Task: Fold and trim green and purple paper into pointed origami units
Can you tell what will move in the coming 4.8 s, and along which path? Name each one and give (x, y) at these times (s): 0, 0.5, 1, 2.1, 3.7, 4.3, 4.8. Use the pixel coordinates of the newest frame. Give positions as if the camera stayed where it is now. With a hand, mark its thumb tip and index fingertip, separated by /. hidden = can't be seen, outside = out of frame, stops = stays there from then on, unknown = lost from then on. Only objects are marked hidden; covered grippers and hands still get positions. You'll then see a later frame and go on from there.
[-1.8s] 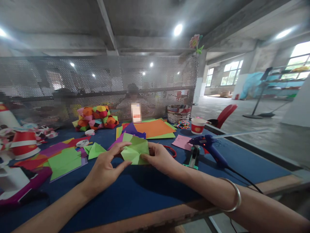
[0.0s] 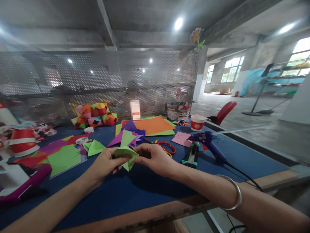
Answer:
left hand: (135, 158)/(131, 160) (135, 160)/(132, 160) (136, 158)/(133, 160) (141, 166)/(133, 164) (129, 159)/(129, 158) (137, 156)/(133, 161) unknown
right hand: (130, 161)/(132, 160) (123, 165)/(137, 169) (125, 164)/(138, 169) (134, 160)/(138, 159) (129, 166)/(128, 159) (135, 156)/(137, 159) (133, 158)/(136, 157)

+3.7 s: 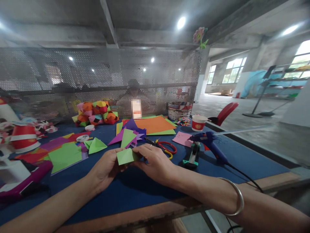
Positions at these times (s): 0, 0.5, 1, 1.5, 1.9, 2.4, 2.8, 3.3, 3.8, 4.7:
green folded paper unit: (126, 157) (132, 151) (131, 153) (134, 149) (135, 146) (135, 148) (130, 156) (129, 154) (131, 157) (133, 159)
left hand: (130, 158)/(129, 157) (138, 155)/(134, 159) unknown
right hand: (129, 164)/(129, 157) (136, 154)/(138, 157) (134, 157)/(137, 156) (134, 153)/(139, 152) (134, 150)/(141, 150) (134, 151)/(141, 151) (130, 162)/(134, 159) (133, 160)/(133, 161) (133, 164)/(135, 164) (140, 162)/(140, 162)

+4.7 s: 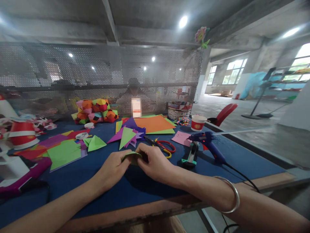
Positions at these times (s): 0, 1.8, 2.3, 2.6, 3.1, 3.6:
green folded paper unit: (132, 157) hidden (92, 142) stops
green paper triangle: (127, 136) (127, 136) (129, 133) (127, 126) (137, 147) (135, 165)
left hand: (134, 156)/(132, 166) (98, 133)/(93, 129) (133, 145)/(132, 138) (126, 137)/(127, 132) (136, 150)/(135, 147) (130, 167)/(130, 175)
right hand: (139, 161)/(139, 160) (138, 154)/(134, 152) (141, 155)/(136, 151) (142, 151)/(137, 146) (144, 151)/(132, 149) (153, 167)/(145, 175)

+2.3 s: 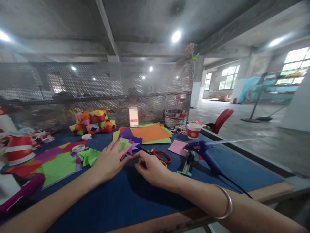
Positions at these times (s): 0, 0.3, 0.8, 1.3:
green paper triangle: (124, 144) (121, 138) (129, 160) (128, 180)
left hand: (130, 156)/(129, 148) (121, 148)/(123, 142) (131, 162)/(130, 158) (123, 181)/(124, 189)
right hand: (137, 166)/(131, 162) (137, 162)/(132, 157) (139, 163)/(127, 161) (149, 179)/(139, 189)

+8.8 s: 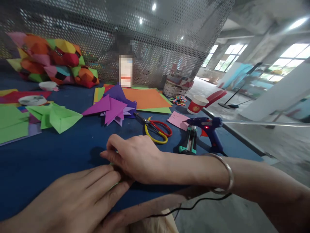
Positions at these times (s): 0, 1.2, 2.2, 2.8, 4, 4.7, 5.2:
green paper triangle: hidden (109, 183) (123, 177) (121, 177) (117, 180) (113, 180) (119, 178)
red and yellow scissors: (155, 127) (155, 127) (149, 125) (143, 122) (152, 148) (137, 157) (159, 145)
left hand: (115, 206)/(131, 187) outside/(87, 217) (113, 188)/(126, 171) (112, 192)/(127, 171) (111, 189)/(110, 185) (109, 187)/(123, 174) (108, 207)/(123, 168)
right hand: (103, 154)/(110, 151) (105, 152)/(109, 151) (145, 128)/(151, 125) (123, 131)/(130, 121) (123, 143)/(139, 151) (88, 159)/(117, 167) (127, 142)/(144, 147)

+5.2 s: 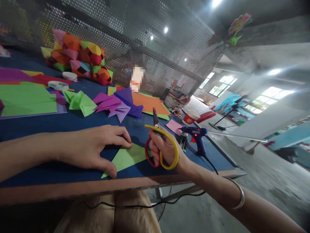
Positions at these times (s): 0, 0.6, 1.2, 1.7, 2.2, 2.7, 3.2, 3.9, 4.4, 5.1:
green paper triangle: (127, 158) (130, 157) (124, 160) (109, 171) (116, 166) (128, 157) (127, 153) (130, 128) (126, 134) (122, 129)
red and yellow scissors: (160, 140) (166, 139) (151, 142) (126, 147) (136, 138) (159, 132) stops
left hand: (117, 177)/(131, 151) (120, 177)/(131, 151) (117, 156)/(132, 150) (119, 150)/(120, 151) (120, 152)/(125, 150) (119, 150)/(130, 143) (124, 129)/(123, 130) (131, 151)/(140, 121) (133, 127)/(133, 118) (129, 132)/(126, 125)
right hand: (142, 129)/(150, 138) (151, 127)/(157, 136) (133, 129)/(136, 138) (96, 140)/(105, 144) (106, 132)/(112, 134) (146, 137)/(143, 130) (127, 140)/(132, 136) (126, 132)/(131, 123) (135, 136)/(126, 121) (132, 143)/(128, 140)

